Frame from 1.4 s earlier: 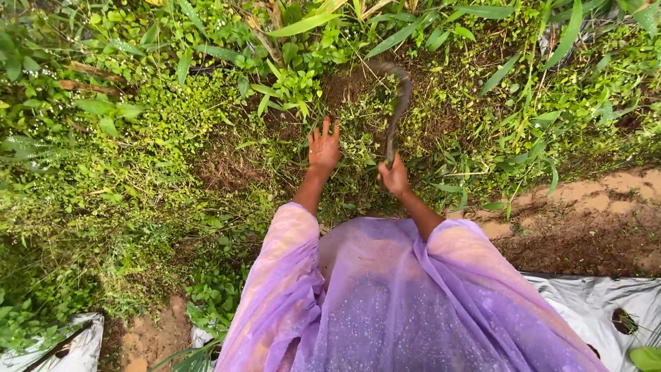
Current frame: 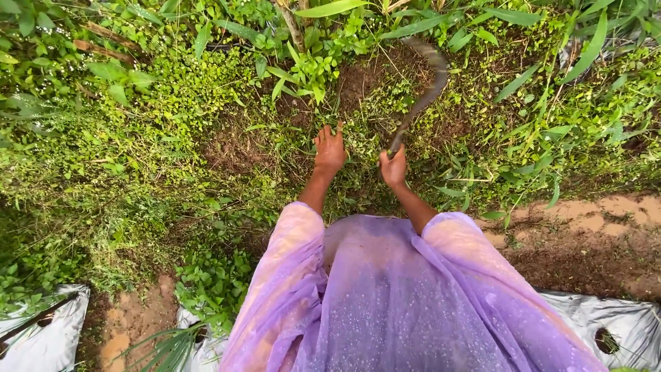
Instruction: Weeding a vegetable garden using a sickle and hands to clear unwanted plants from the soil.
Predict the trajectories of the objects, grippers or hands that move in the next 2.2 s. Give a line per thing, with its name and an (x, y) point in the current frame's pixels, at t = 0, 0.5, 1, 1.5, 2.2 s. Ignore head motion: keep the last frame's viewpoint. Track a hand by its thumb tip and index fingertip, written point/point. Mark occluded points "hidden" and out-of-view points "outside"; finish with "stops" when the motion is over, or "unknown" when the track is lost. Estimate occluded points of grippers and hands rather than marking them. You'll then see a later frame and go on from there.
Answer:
curved metal sickle: (423, 102) (427, 101) (414, 95) (364, 130) (359, 135)
left hand: (345, 154)/(340, 137) (346, 157)/(341, 138) (344, 160)/(340, 136) (331, 149)/(331, 105) (327, 143)/(313, 106)
right hand: (384, 150)/(388, 147) (385, 145)/(389, 137) (383, 147)/(387, 141) (369, 172)/(381, 157) (364, 176)/(369, 168)

